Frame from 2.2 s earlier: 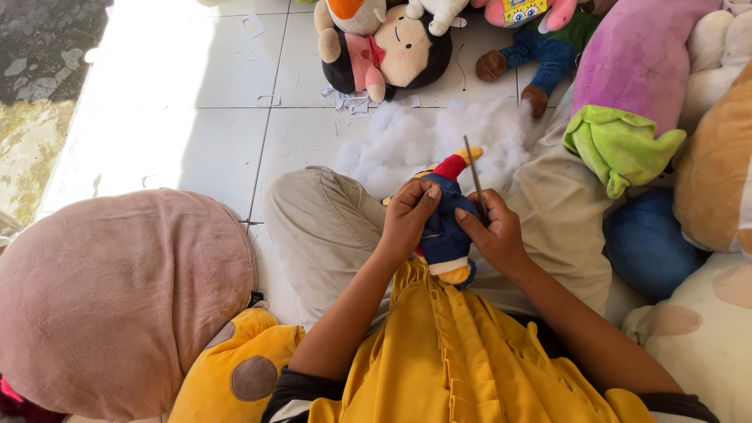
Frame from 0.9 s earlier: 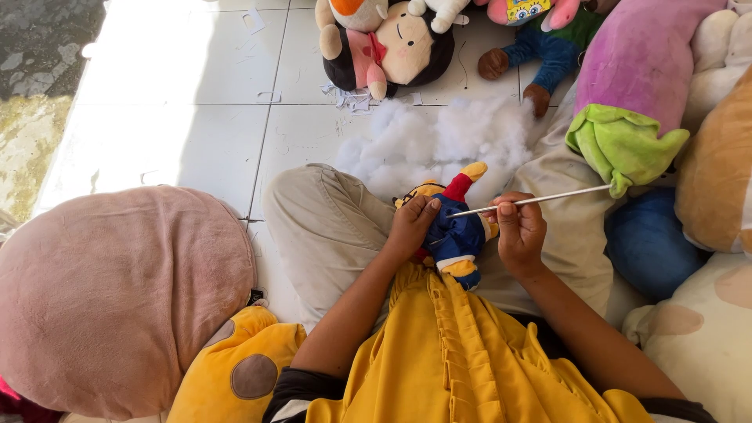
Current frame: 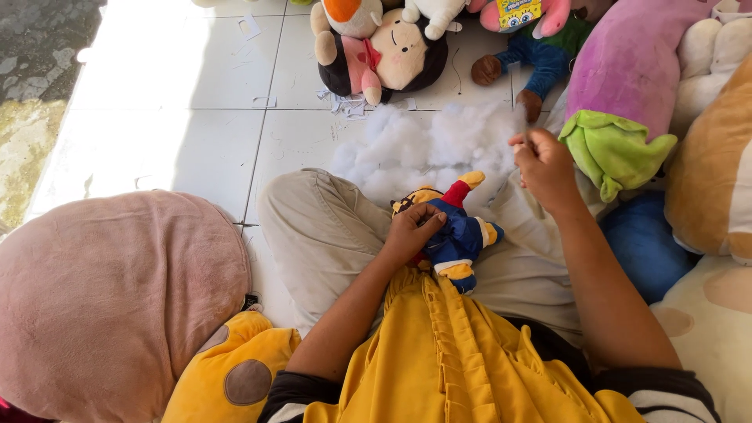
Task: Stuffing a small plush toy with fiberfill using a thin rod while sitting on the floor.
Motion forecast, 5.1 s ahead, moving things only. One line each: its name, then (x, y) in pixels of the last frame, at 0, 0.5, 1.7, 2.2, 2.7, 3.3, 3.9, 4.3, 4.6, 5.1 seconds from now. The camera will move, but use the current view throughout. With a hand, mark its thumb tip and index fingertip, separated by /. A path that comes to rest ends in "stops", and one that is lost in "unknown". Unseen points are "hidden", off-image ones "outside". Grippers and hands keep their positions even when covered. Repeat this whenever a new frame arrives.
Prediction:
thin metal rod: (528, 159) (485, 147) (453, 200) (463, 188) (468, 188) (459, 200) (471, 189) (471, 204) (463, 209) (465, 209)
small tuft of white fiberfill: hidden hidden (443, 207) (442, 205) (460, 201) (450, 212) (462, 205) (464, 216) (459, 215) (456, 213)
left hand: (443, 214)/(442, 219) (443, 215)/(443, 221) (432, 205)/(441, 210) (423, 197)/(430, 202) (394, 186)/(372, 166) (443, 210)/(447, 209) (441, 214)/(431, 197) (440, 209)/(442, 216) stops
right hand: (522, 148)/(515, 145) (473, 156)/(488, 146) (444, 213)/(446, 203) (455, 207)/(451, 205) (459, 197)/(455, 197) (456, 213)/(444, 198) (454, 206)/(455, 197) (468, 220)/(458, 209) (465, 216)/(457, 208) (465, 212)/(464, 208)

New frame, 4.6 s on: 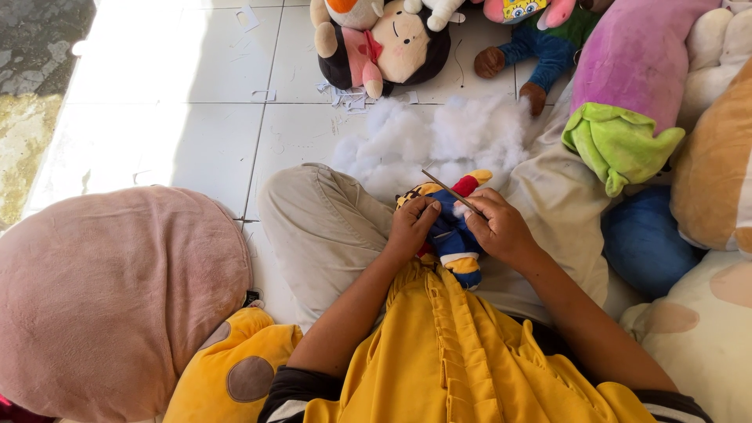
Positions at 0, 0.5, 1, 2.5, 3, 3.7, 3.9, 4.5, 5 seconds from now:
thin metal rod: (465, 203) (467, 204) (469, 217) (552, 184) (533, 242) (510, 214) (521, 212) (504, 213) (507, 217)
left hand: (435, 200)/(440, 212) (437, 201)/(440, 212) (432, 202)/(438, 210) (437, 202)/(440, 205) (434, 200)/(437, 202) (445, 211)/(448, 212) (454, 225)/(450, 212) (446, 210)/(447, 208) (442, 208)/(445, 207)
right hand: (467, 210)/(459, 203) (467, 207)/(465, 202) (459, 215)/(458, 209) (532, 180)/(510, 183) (500, 228)/(484, 226) (473, 211)/(459, 218) (481, 208)/(466, 208) (465, 213)/(463, 215) (474, 209)/(472, 216)

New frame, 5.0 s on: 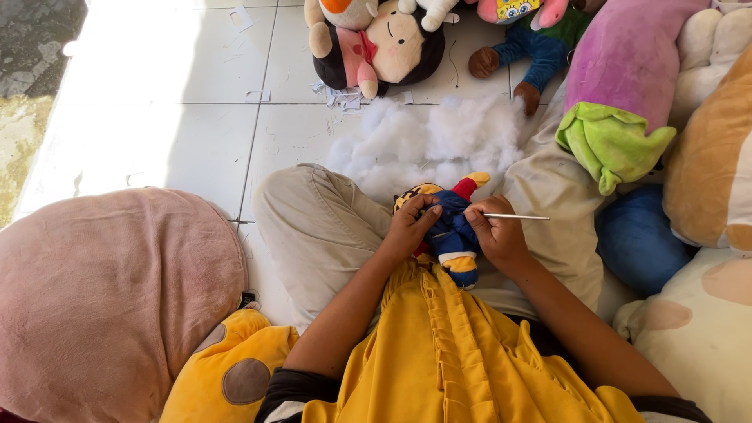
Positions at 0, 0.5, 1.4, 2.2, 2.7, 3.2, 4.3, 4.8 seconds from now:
small plush doll in blue outfit: (449, 228) (451, 229) (454, 236) (457, 242) (467, 233) stops
thin metal rod: (503, 216) (502, 233) (407, 149) (388, 163) (458, 159) (488, 172) (475, 208) (493, 198)
left hand: (438, 207)/(441, 207) (441, 208)/(443, 209) (452, 217)/(452, 212) (450, 222)/(444, 206) (424, 191)/(418, 179) (453, 176)/(453, 162) (454, 189)/(460, 201) (462, 198)/(469, 209)
right hand: (470, 208)/(468, 215) (470, 220)/(470, 225) (403, 153)/(398, 146) (384, 172)/(385, 173) (446, 175)/(443, 172) (461, 189)/(462, 180) (467, 201)/(464, 195) (469, 208)/(471, 199)

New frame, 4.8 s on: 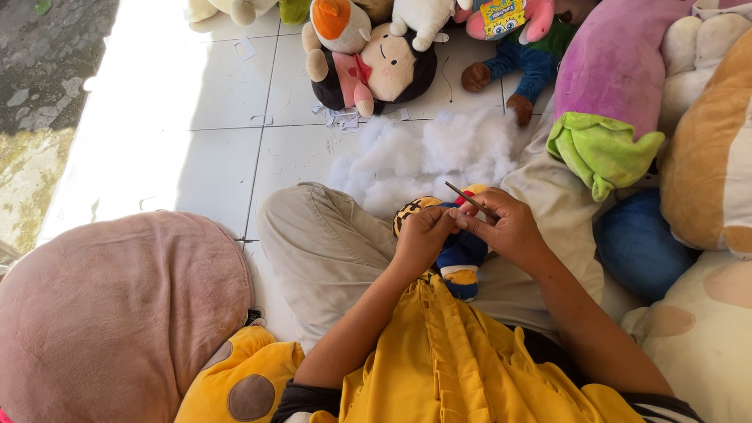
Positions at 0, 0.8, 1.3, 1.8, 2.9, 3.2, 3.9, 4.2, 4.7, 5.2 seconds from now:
small plush doll in blue outfit: (458, 247) (449, 244) (447, 242) (443, 242) (444, 233) (447, 242) (449, 241) stops
thin metal rod: (482, 208) (468, 219) (468, 224) (467, 228) (502, 242) (493, 227) (493, 229) (511, 226) (507, 224) (499, 215)
left hand: (452, 209)/(460, 219) (432, 211)/(436, 214) (437, 210)/(441, 211) (437, 208)/(439, 210) (428, 203)/(431, 201) (443, 215)/(443, 211) (439, 212)/(440, 212) (431, 207)/(436, 207) (438, 210)/(442, 211) (440, 211)/(443, 211)
right hand: (458, 218)/(460, 210) (459, 220)/(459, 222) (454, 223)/(456, 210) (453, 226)/(451, 221) (468, 231)/(456, 226) (457, 222)/(452, 230) (459, 225)/(458, 232) (483, 215)/(476, 219) (474, 214)/(471, 222) (466, 210)/(471, 219)

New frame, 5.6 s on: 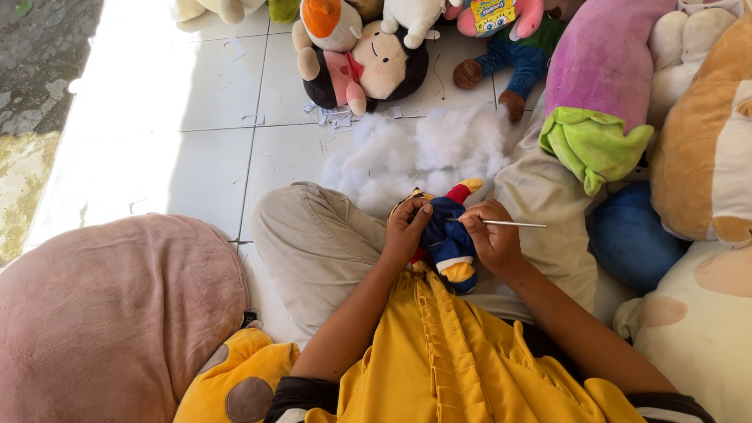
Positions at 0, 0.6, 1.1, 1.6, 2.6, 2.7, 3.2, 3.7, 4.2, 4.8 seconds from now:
thin metal rod: (503, 223) (519, 199) (506, 128) (478, 174) (431, 189) (433, 191) (435, 202) (424, 207) (447, 184) (466, 144)
pile of white fiberfill: (416, 155) (416, 155) (416, 155) (402, 159) (431, 151) (447, 155) (450, 154) (449, 154) (454, 153) (443, 171)
left hand: (429, 206)/(432, 207) (432, 209)/(435, 207) (428, 208)/(437, 210) (428, 207)/(437, 207) (395, 174)/(400, 168) (416, 186)/(425, 179) (421, 192)/(418, 188) (407, 194)/(400, 180) (419, 206)/(418, 203) (420, 202)/(413, 200)
right hand: (467, 215)/(463, 224) (504, 190)/(490, 213) (495, 105)/(495, 112) (457, 170)/(470, 155) (441, 198)/(431, 189) (436, 197)/(431, 189) (431, 207)/(432, 197) (424, 204)/(419, 188) (442, 186)/(434, 170) (471, 146)/(455, 125)

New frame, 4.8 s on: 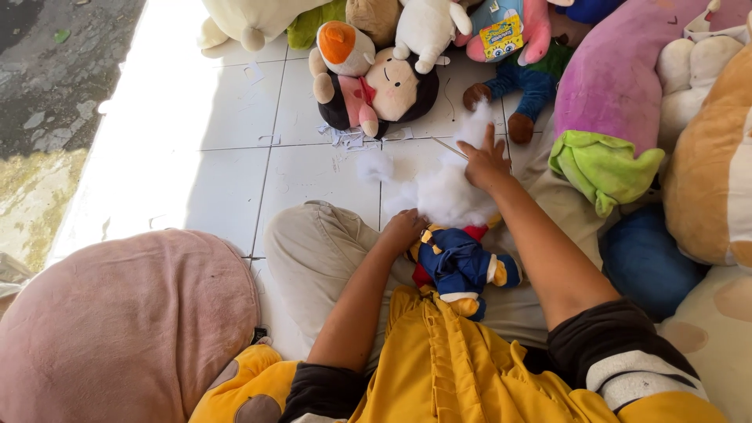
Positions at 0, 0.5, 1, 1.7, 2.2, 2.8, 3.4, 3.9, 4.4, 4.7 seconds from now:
thin metal rod: (472, 162) (492, 167) (448, 219) (457, 230) (455, 233) (461, 233) (514, 210) (499, 195) (510, 180) (494, 194)
pile of white fiberfill: (449, 188) (456, 183) (457, 181) (458, 185) (453, 189) (477, 188) (459, 188) (456, 177) (454, 178) (447, 179)
left hand: (427, 218)/(421, 216) (420, 214)/(410, 195) (428, 225)/(425, 215) (379, 185)/(373, 153) (391, 178)/(390, 167) (453, 201)/(451, 185) (432, 207)/(435, 188) (444, 193)/(425, 175) (437, 212)/(430, 196) (435, 212)/(427, 195)
right hand: (477, 164)/(461, 143) (491, 164)/(479, 158) (436, 225)/(435, 221) (447, 235)/(442, 222) (439, 239)/(442, 230) (441, 241)/(436, 224) (497, 210)/(493, 203) (495, 204)/(491, 201) (506, 182)/(506, 174) (480, 192)/(472, 175)

